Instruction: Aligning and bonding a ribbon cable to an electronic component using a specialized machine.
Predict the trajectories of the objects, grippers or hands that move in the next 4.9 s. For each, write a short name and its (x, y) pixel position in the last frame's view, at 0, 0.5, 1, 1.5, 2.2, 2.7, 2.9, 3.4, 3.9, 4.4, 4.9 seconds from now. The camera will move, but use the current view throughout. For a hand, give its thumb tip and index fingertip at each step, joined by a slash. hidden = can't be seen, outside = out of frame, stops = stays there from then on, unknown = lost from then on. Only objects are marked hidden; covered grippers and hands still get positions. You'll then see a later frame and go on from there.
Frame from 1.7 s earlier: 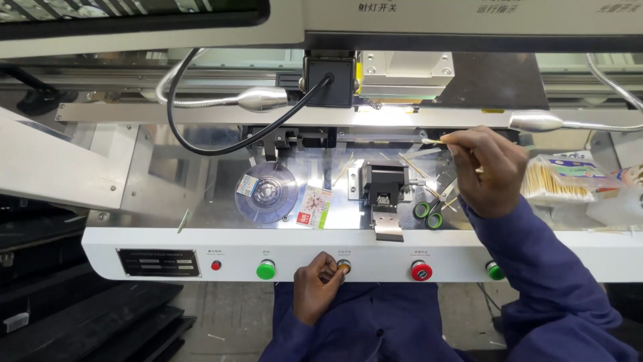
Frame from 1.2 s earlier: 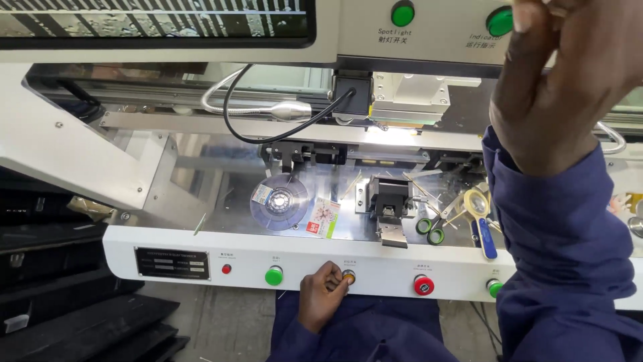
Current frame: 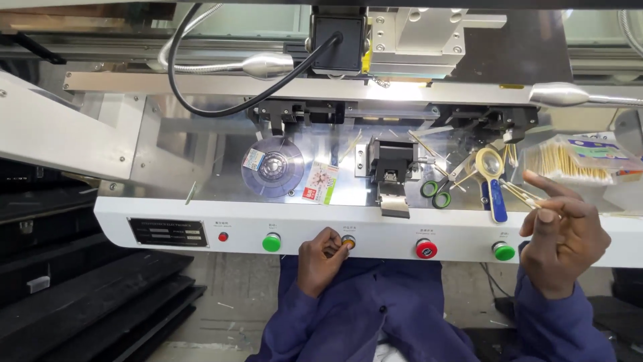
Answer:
wooden cotton swab: (537, 204) (521, 219) (515, 220) (517, 231) (517, 237) (517, 248) (520, 254) (510, 259) (508, 264) (500, 254) (494, 247)
left hand: (351, 244)/(340, 249) (353, 243)/(341, 247) (359, 259)/(349, 266) (360, 271)/(364, 261) (358, 267)/(361, 256) (357, 236)/(360, 222) (357, 242)/(360, 227) (358, 253)/(360, 238) (386, 243)/(384, 229) (368, 282)/(358, 284) (348, 253)/(341, 251)
right hand: (546, 208)/(539, 208) (529, 221)/(523, 224) (520, 223)/(516, 224) (523, 233)/(518, 235) (525, 241)/(518, 239) (523, 253)/(516, 255) (527, 260)/(518, 259) (518, 264)/(509, 262) (516, 267)/(508, 266) (512, 267)/(507, 264) (503, 247)/(495, 247)

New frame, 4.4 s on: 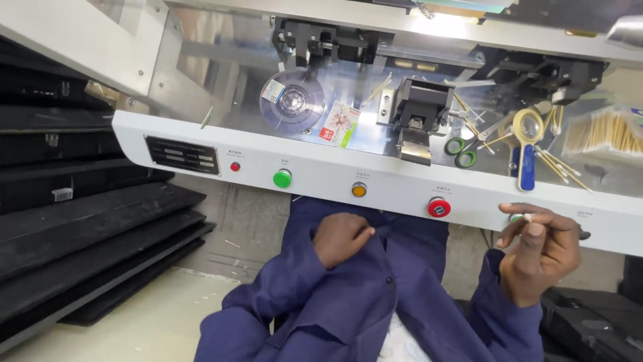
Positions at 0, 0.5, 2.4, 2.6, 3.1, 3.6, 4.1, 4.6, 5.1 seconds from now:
wooden cotton swab: (521, 210) (514, 205) outside (588, 150) (447, 7) (457, 6) (482, 6) (450, 4) (495, 39)
left hand: (372, 230)/(361, 231) (356, 196)/(349, 193) (364, 186)/(356, 189) (363, 187)/(353, 191) (360, 186)/(349, 188) stops
right hand: (534, 219)/(528, 219) (525, 206)/(515, 206) outside (584, 145)/(588, 142) (441, 5)/(442, 6) (461, 7)/(457, 6) (486, 8)/(482, 6) (453, 6)/(452, 6) (497, 37)/(494, 38)

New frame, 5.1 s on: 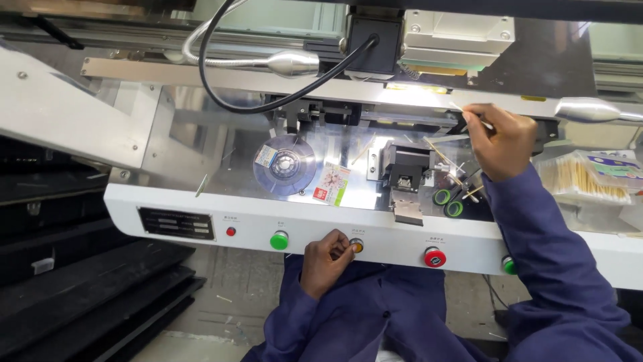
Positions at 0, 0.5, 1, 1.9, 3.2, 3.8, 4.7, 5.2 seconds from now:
wooden cotton swab: (467, 114) (498, 213) (490, 213) (483, 223) stops
small yellow ribbon cable: (201, 184) (201, 184) (201, 184) (201, 184) (206, 200) (203, 206) (214, 225) (371, 244)
left hand: (357, 245)/(346, 249) (236, 232)/(233, 238) (202, 201)/(194, 199) (200, 198)/(196, 202) (200, 205)/(198, 209) (193, 221)/(193, 211) (212, 239)/(213, 232) (367, 257)/(370, 252)
right hand: (469, 111)/(466, 111) (500, 210)/(495, 207) (493, 210)/(489, 202) (495, 210)/(493, 203) stops

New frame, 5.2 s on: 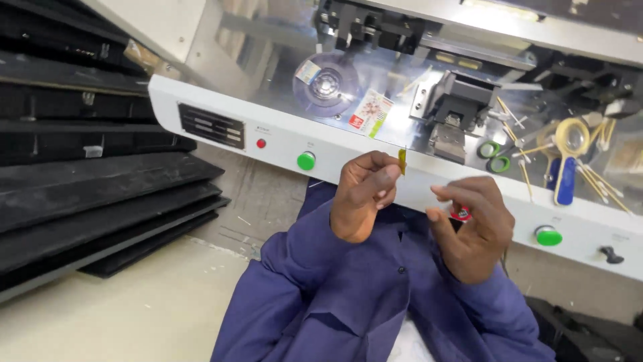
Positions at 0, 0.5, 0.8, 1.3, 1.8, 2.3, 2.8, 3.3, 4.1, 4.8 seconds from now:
small yellow ribbon cable: (402, 161) (438, 178) (443, 181) (450, 182) (457, 175) (463, 181) (476, 180) (502, 181) (475, 129) (473, 125)
hinged black fixture with metal clamp plate: (449, 144) (449, 144) (449, 144) (449, 144) (449, 144) (449, 144) (449, 144) (448, 146) (462, 134) (462, 133)
left hand: (395, 169)/(399, 165) (433, 186)/(435, 180) (440, 188)/(441, 181) (446, 179)/(442, 179) (446, 173)/(443, 174) (453, 179)/(449, 178) (460, 182)/(459, 167) (429, 138)/(454, 126) (455, 134)/(455, 120) (456, 133)/(457, 117)
right hand: (429, 203)/(441, 185) (434, 191)/(445, 184) (448, 186)/(450, 186) (454, 185)/(458, 194) (464, 195)/(461, 183) (464, 189)/(469, 184) (484, 185)/(485, 189) (509, 183)/(515, 186) (489, 132)/(500, 134) (485, 129)/(497, 130)

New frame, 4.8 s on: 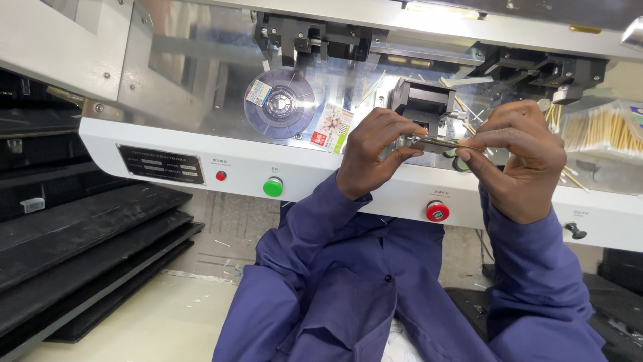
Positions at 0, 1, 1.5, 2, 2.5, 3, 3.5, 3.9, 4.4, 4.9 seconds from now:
small yellow ribbon cable: (440, 142) (440, 141) (442, 141) (432, 141) (430, 139) (428, 138) (445, 124) (458, 96) (453, 87) (452, 87)
hinged black fixture with metal clamp plate: (430, 146) (432, 146) (434, 146) (429, 147) (427, 145) (425, 145) (436, 134) (449, 114) stops
left hand: (424, 149)/(423, 134) (426, 148)/(424, 134) (426, 149)/(424, 135) (426, 149)/(423, 134) (425, 149)/(423, 133) (425, 149)/(422, 134) (429, 144)/(424, 124) (438, 129)/(431, 113) stops
right hand: (454, 146)/(465, 146) (456, 147)/(465, 143) (464, 153)/(482, 134) (441, 139)/(450, 140) (439, 138)/(448, 136) (437, 137)/(443, 136) (460, 130)/(467, 114) (502, 91)/(501, 90) (456, 78)/(462, 83) (452, 82)/(464, 83)

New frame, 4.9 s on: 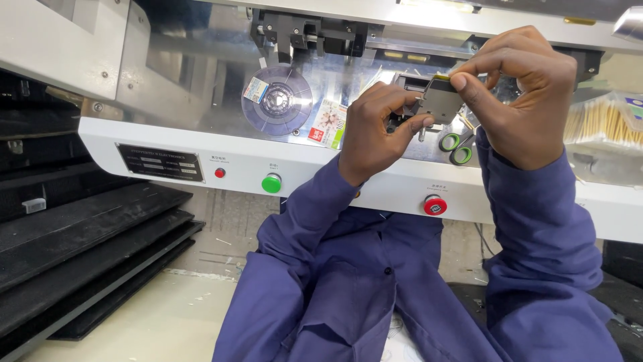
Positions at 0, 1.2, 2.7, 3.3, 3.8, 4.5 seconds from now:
small yellow ribbon cable: (445, 77) (448, 77) (470, 14) (468, 3) outside outside
hinged black fixture with metal clamp plate: (440, 102) (441, 99) (461, 49) (458, 37) (456, 12) outside
left hand: (432, 117)/(425, 101) (432, 116)/(424, 100) (457, 68)/(439, 69) (454, 56)/(432, 62) (443, 38)/(439, 39) (424, 30)/(433, 28)
right hand: (444, 72)/(456, 73) (456, 68)/(464, 57) (479, 66)/(461, 71) (471, 44)/(449, 55) (462, 30)/(444, 38) (447, 19)/(436, 24)

